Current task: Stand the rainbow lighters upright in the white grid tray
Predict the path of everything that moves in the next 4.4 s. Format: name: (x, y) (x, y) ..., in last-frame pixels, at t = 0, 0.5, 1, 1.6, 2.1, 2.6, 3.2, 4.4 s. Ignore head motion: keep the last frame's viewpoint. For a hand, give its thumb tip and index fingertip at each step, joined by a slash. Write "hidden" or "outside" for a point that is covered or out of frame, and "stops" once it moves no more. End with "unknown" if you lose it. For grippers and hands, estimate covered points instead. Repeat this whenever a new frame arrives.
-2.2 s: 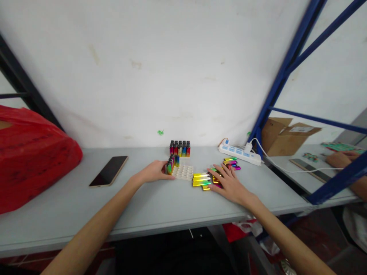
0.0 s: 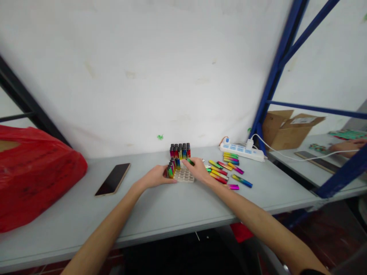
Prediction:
green-gold lighter: (190, 161) (191, 161) (188, 161) (180, 164) stops
gold lighter: (198, 162) (198, 162) (198, 162) (198, 162) (197, 162) (196, 161) (191, 158) (181, 168)
right hand: (183, 160)/(190, 169) (184, 160)/(190, 167) (182, 161)/(184, 165) (178, 166)/(182, 168) (188, 161)/(190, 163) (202, 163)/(200, 162) (188, 155)/(191, 163) (179, 169)/(183, 172)

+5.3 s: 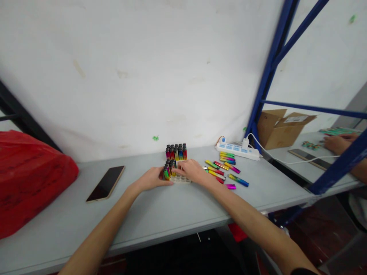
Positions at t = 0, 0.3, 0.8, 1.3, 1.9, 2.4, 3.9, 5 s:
red-gold lighter: hidden hidden (210, 152) (185, 159) (184, 162) (174, 171) stops
green-gold lighter: hidden hidden hidden (226, 154) (226, 154) (226, 154) (206, 158) (190, 156)
right hand: (172, 171)/(180, 171) (213, 158)/(209, 158) (208, 157)/(207, 158) (177, 156)/(183, 166) (178, 161)/(180, 167) (172, 171)/(176, 174) (203, 161)/(204, 157) (187, 155)/(190, 158)

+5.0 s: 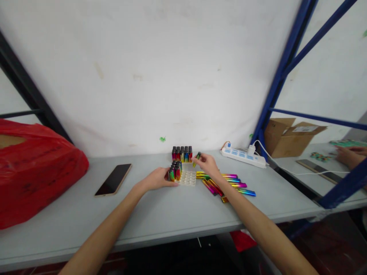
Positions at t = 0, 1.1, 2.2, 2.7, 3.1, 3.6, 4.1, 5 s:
green-gold lighter: (197, 159) (193, 164) (177, 177) stops
green-gold lighter: (214, 169) (214, 169) (214, 169) (209, 167) (207, 164) (194, 158) (193, 164) (188, 166)
right hand: (193, 158)/(196, 161) (191, 156)/(189, 169) (175, 176)/(183, 180) (207, 169)/(207, 165) (204, 162)/(206, 164) (195, 158)/(197, 157) (191, 156)/(190, 165) (185, 163)/(185, 166)

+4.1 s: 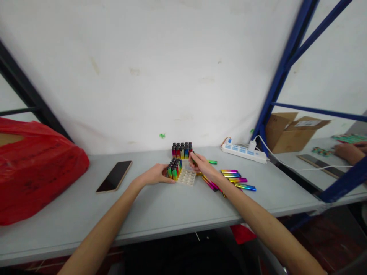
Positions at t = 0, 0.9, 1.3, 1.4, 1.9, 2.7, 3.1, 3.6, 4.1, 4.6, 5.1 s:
green-gold lighter: (193, 160) (188, 162) (186, 165) (184, 164) (184, 165) (184, 165) (184, 165) (184, 165) hidden hidden hidden
gold lighter: hidden hidden hidden hidden (205, 160) (201, 156) (198, 163) (194, 162) (188, 170) (184, 165) (184, 166)
right hand: (190, 152)/(190, 161) (185, 159)/(185, 162) (183, 163)/(186, 160) (182, 165)/(184, 162) (201, 164)/(201, 162) (196, 158)/(196, 156) (194, 152)/(194, 161) (190, 160)/(196, 167) (185, 161)/(191, 169) (183, 168)/(187, 170) (189, 162)/(194, 167)

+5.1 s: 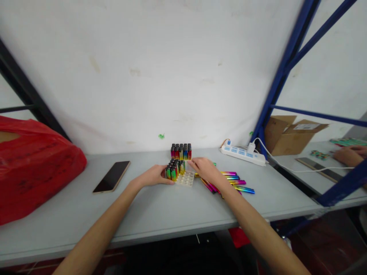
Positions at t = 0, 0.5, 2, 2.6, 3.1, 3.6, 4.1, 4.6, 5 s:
magenta-gold lighter: (229, 173) (229, 173) (191, 164) (187, 163) (185, 167) (182, 170) stops
right hand: (188, 163)/(193, 168) (232, 169)/(229, 168) (189, 158)/(192, 168) (182, 163)/(183, 166) (178, 171)/(182, 170) (179, 170)/(183, 169) (178, 172)/(182, 171) (182, 169)/(190, 173) (211, 164)/(211, 162)

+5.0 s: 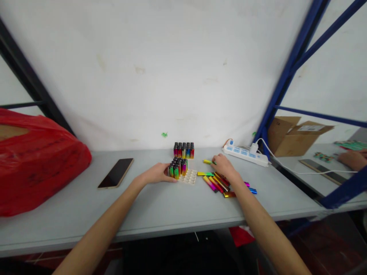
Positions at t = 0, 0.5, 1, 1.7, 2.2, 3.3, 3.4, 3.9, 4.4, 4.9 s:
green-gold lighter: (209, 162) (207, 156) (200, 161) (191, 169) (183, 170) stops
red-gold lighter: hidden hidden hidden hidden hidden hidden (215, 168) (218, 167) (203, 150) (199, 156)
green-gold lighter: (205, 174) (205, 174) hidden hidden hidden (203, 169) (203, 167) (202, 167) (202, 167) hidden
right hand: (213, 164)/(213, 162) (207, 148)/(207, 154) (194, 159)/(201, 168) (187, 166)/(191, 170) (181, 174)/(187, 175) (213, 184)/(211, 170) (212, 181)/(210, 168) (213, 169)/(214, 169) (198, 149)/(199, 151) (193, 154)/(196, 161)

